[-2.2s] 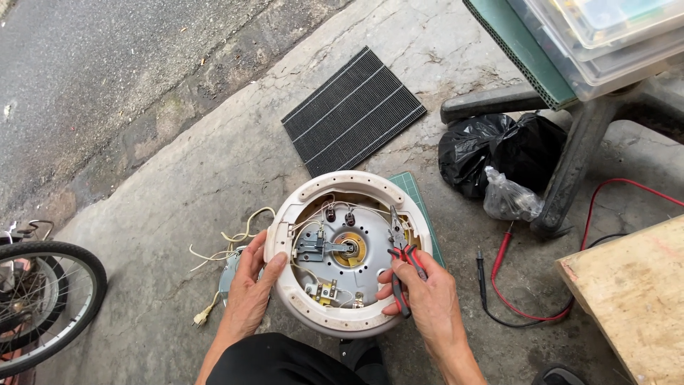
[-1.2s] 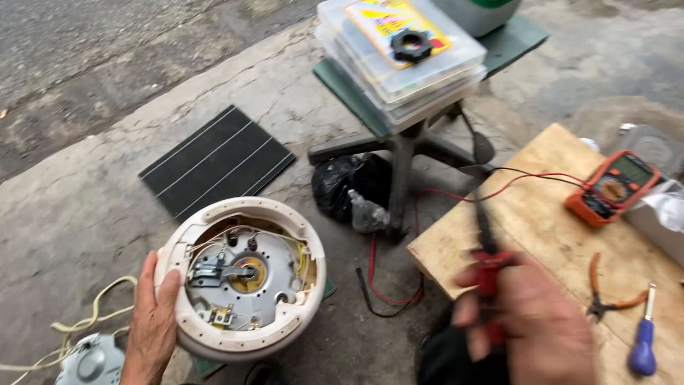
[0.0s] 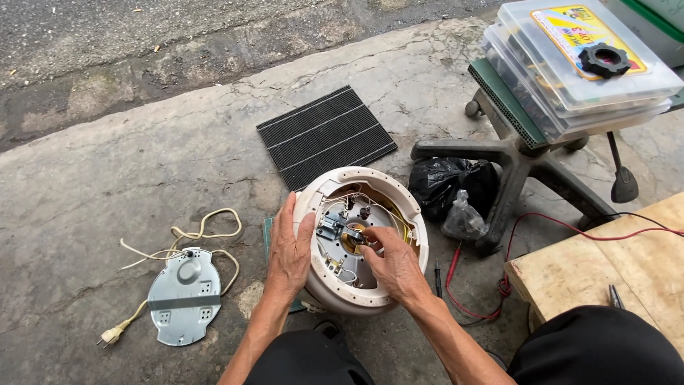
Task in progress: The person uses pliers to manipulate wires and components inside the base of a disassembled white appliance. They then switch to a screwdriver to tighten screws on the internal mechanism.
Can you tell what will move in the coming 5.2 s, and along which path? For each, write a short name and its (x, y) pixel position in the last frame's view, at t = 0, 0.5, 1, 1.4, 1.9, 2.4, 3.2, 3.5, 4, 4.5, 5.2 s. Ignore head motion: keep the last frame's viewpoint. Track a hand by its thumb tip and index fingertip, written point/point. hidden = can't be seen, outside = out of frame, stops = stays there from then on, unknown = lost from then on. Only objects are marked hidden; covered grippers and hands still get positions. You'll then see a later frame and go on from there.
white round rice cooker body: (358, 240) (358, 239) (360, 237) (361, 239) (362, 241) (356, 260) (355, 254) (358, 253) (351, 247) (337, 245) (330, 246)
small yellow notched piece: hidden hidden (373, 271) (367, 272) (368, 254) (391, 268) (440, 260) (446, 257) stops
left hand: (314, 214)/(293, 193) (313, 213)/(294, 192) (313, 212)/(294, 192) (313, 215)/(293, 194) (313, 219)/(293, 198) (294, 244)/(281, 218) (294, 238)/(282, 214) (299, 235)/(285, 211) (305, 225)/(284, 205) (292, 227)/(277, 206) (273, 233)/(264, 210)
right hand: (361, 250)/(363, 232) (349, 246)/(358, 230) (380, 258)/(369, 243) (374, 264)/(369, 249) (379, 251)/(375, 238) (414, 258)/(406, 253) (471, 249)/(455, 256) (669, 287)/(675, 262) (619, 374)/(654, 361) outside outside

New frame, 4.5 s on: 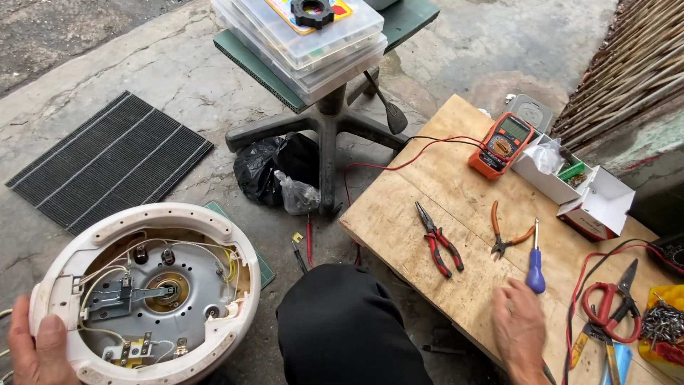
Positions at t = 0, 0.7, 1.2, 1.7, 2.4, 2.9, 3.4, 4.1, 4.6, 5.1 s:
white round rice cooker body: (147, 297) (152, 297) (161, 298) (143, 300) (141, 300) (142, 298) (142, 298) (140, 297) (144, 301) (142, 302)
blue-handled screwdriver: (535, 263) (533, 263) (415, 275) (98, 307) (83, 313) (61, 304) hidden hidden hidden hidden
left hand: (50, 316)/(21, 298) (45, 329)/(18, 306) (57, 307)/(30, 295) (31, 297)/(25, 289) (31, 297)/(25, 288) (31, 297)/(23, 287) (35, 295)/(28, 284) (32, 297)/(26, 281) stops
right hand: (496, 291)/(494, 297) (519, 274)/(535, 273) (352, 285)/(349, 260) (109, 305)/(123, 292) (99, 306)/(113, 296) (73, 288)/(122, 283) (96, 297)/(129, 284) (90, 301)/(101, 296) (125, 275)/(137, 287) (102, 295)/(106, 287)

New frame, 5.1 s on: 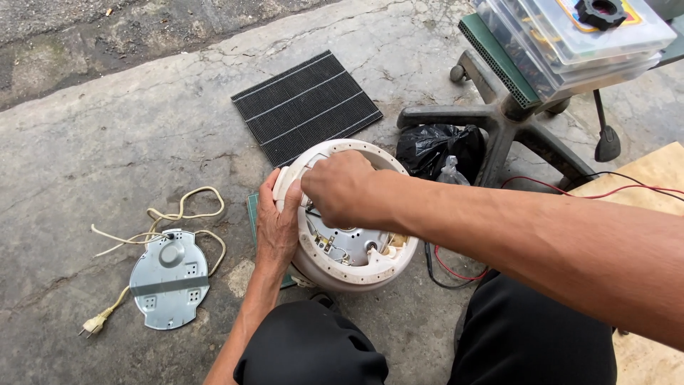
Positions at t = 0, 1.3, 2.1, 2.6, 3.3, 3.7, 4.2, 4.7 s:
blue-handled screwdriver: hidden hidden hidden (337, 186) (340, 174) (336, 172) (339, 170) (345, 165)
left hand: (299, 178)/(277, 169) (293, 186)/(275, 169) (299, 182)/(276, 170) (306, 171)/(281, 162) stops
right hand: (322, 197)/(324, 192) (320, 201)/(319, 206) (323, 198)/(325, 188) (345, 190)/(338, 176) (344, 181)/(346, 165) (333, 181)/(342, 164) (334, 173)/(347, 166) (337, 174)/(347, 159)

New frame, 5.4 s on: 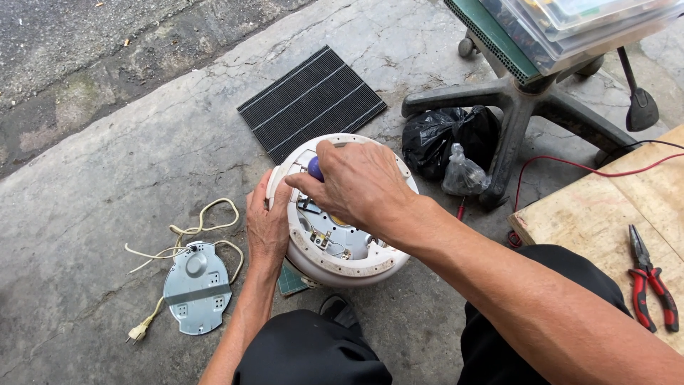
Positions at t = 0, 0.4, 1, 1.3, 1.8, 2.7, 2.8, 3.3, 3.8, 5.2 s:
blue-handled screwdriver: (315, 171) (312, 182) (341, 159) (332, 165) (332, 164) (332, 164) (331, 166) (324, 171) (321, 174) (323, 180)
left hand: (289, 178)/(272, 170) (290, 183)/(272, 175) (285, 192)/(267, 183) stops
right hand: (297, 176)/(327, 172) (298, 190)/(312, 174) (328, 158)/(337, 150) (320, 167)/(328, 156) (321, 166)/(327, 155) (321, 167)/(328, 156) (321, 168)/(329, 157) (310, 179)/(323, 168) (302, 174)/(321, 168) (312, 187)/(318, 173)

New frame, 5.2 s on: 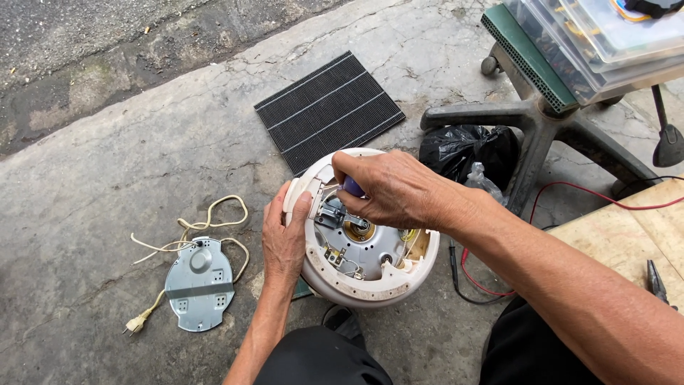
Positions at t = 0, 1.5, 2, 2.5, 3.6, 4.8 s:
white round rice cooker body: (362, 227) (363, 215) (365, 237) (364, 239) (355, 239) (360, 235)
blue-handled screwdriver: (352, 188) (419, 217) (456, 262) (398, 271) (346, 230) hidden
left hand: (309, 192)/(289, 181) (321, 180)/(297, 171) (304, 208)/(288, 189) (302, 213)/(284, 193) (291, 205)/(280, 191) (298, 206)/(284, 187)
right hand: (340, 194)/(347, 181) (416, 217)/(415, 211) (467, 273)/(452, 252) (389, 278)/(393, 269) (331, 236)/(345, 220) (318, 236)/(322, 223)

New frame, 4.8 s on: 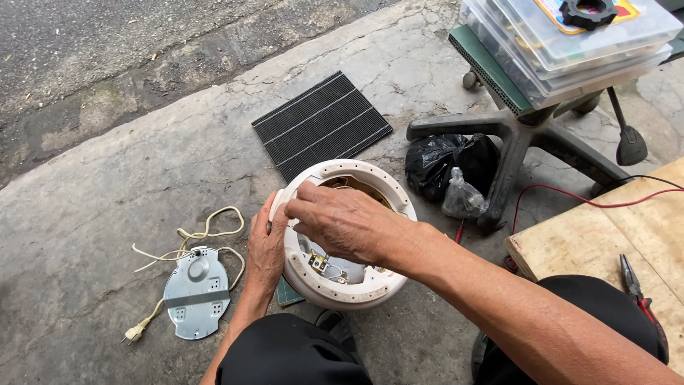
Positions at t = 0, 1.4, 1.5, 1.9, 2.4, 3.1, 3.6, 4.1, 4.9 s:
blue-handled screwdriver: hidden (366, 234) (369, 234) (377, 233) (558, 193) (516, 244) (510, 258) (503, 252) (398, 198)
small silver screw: hidden (338, 197) (339, 195) (352, 192) (496, 120) (460, 215) hidden hidden hidden
left hand: (285, 207)/(274, 192) (281, 207)/(275, 194) (280, 207)/(275, 194) (280, 208)/(275, 195) (280, 211)/(275, 198) (281, 212)/(273, 203) (280, 214)/(273, 204) (322, 199)/(316, 178) (355, 211)/(365, 205)
right hand: (299, 230)/(303, 218) (370, 251)/(371, 247) (372, 250)/(373, 245) (380, 252)/(378, 242) (532, 221)/(527, 205) (512, 263)/(517, 251) (506, 268)/(513, 258) (501, 260)/(508, 250) (393, 203)/(388, 199)

